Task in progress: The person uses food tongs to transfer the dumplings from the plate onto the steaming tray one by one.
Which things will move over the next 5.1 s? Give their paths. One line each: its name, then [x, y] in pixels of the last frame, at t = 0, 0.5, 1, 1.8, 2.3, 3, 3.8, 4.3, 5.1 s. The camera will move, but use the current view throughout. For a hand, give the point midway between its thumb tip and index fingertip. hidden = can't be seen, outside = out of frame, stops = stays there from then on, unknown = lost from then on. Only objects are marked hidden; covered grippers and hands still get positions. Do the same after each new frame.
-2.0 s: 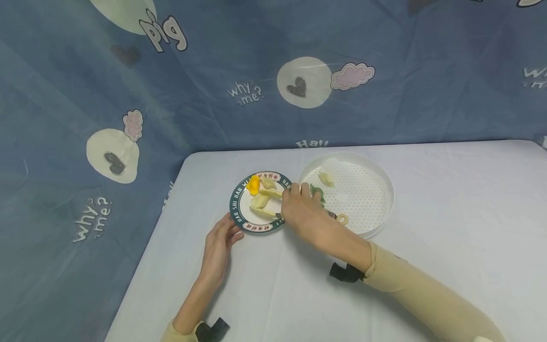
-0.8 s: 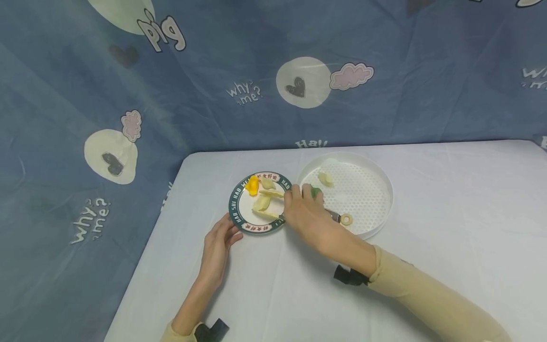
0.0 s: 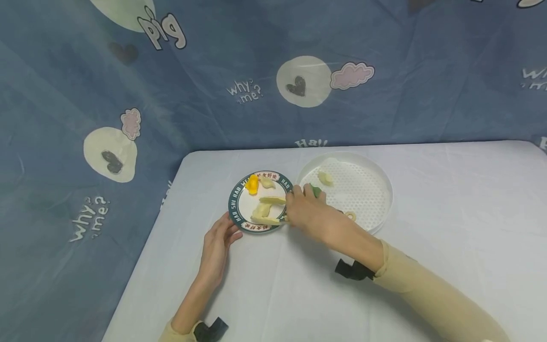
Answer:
pale yellow food tongs: [283, 212] [293, 205] [334, 191] [366, 205] [370, 195] [299, 194] [284, 190] [283, 191] [282, 194]
cream-white dumpling: [262, 210] [268, 203] [303, 186] [337, 199] stops
right hand: [283, 216] [294, 210] [330, 196] [364, 206] [367, 198] [300, 200] [282, 197] [282, 197] [288, 195]

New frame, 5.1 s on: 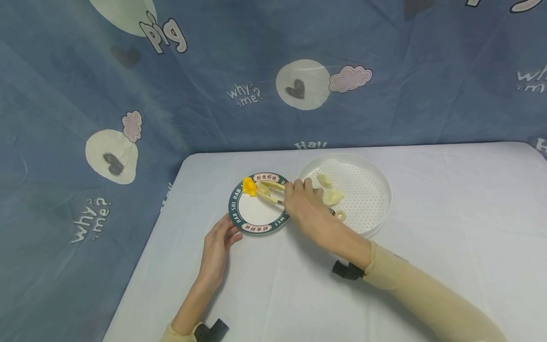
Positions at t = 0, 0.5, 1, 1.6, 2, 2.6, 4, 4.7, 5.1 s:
pale yellow food tongs: [281, 196] [291, 193] [323, 184] [362, 182] [364, 186] [364, 188] [315, 191] [279, 198] [270, 197]
cream-white dumpling: [264, 189] [270, 186] [299, 173] [338, 169] [341, 174] stops
right hand: [287, 196] [297, 199] [321, 190] [362, 188] [363, 194] [363, 197] [314, 197] [277, 203] [267, 201]

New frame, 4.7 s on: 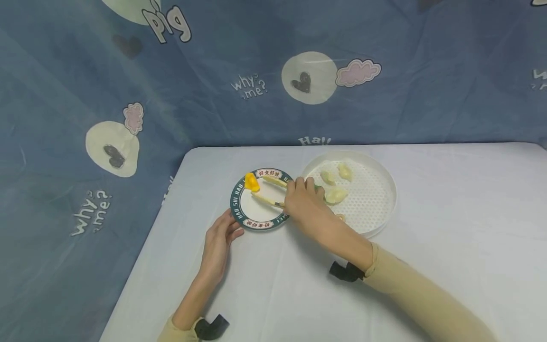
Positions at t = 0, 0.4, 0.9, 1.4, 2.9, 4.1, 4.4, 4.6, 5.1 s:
pale yellow food tongs: [282, 195] [273, 193] [267, 197] [272, 200] [354, 184] [383, 200] [384, 201] [386, 200] [390, 195]
orange-yellow dumpling: [252, 182] [252, 182] [252, 187] [257, 192] [330, 171] [361, 186] [361, 186] [361, 185] [363, 182]
right hand: [280, 199] [270, 198] [271, 195] [279, 199] [351, 189] [382, 205] [384, 205] [385, 207] [390, 201]

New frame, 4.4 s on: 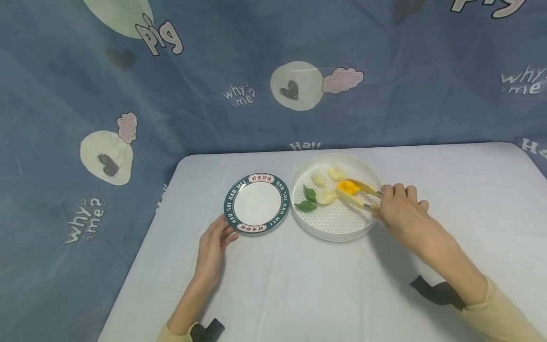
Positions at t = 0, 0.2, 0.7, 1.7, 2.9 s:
pale yellow food tongs: [371, 200] [373, 199] [376, 194] [276, 209] [267, 220]
right hand: [371, 205] [373, 207] [376, 200] [276, 210] [260, 224]

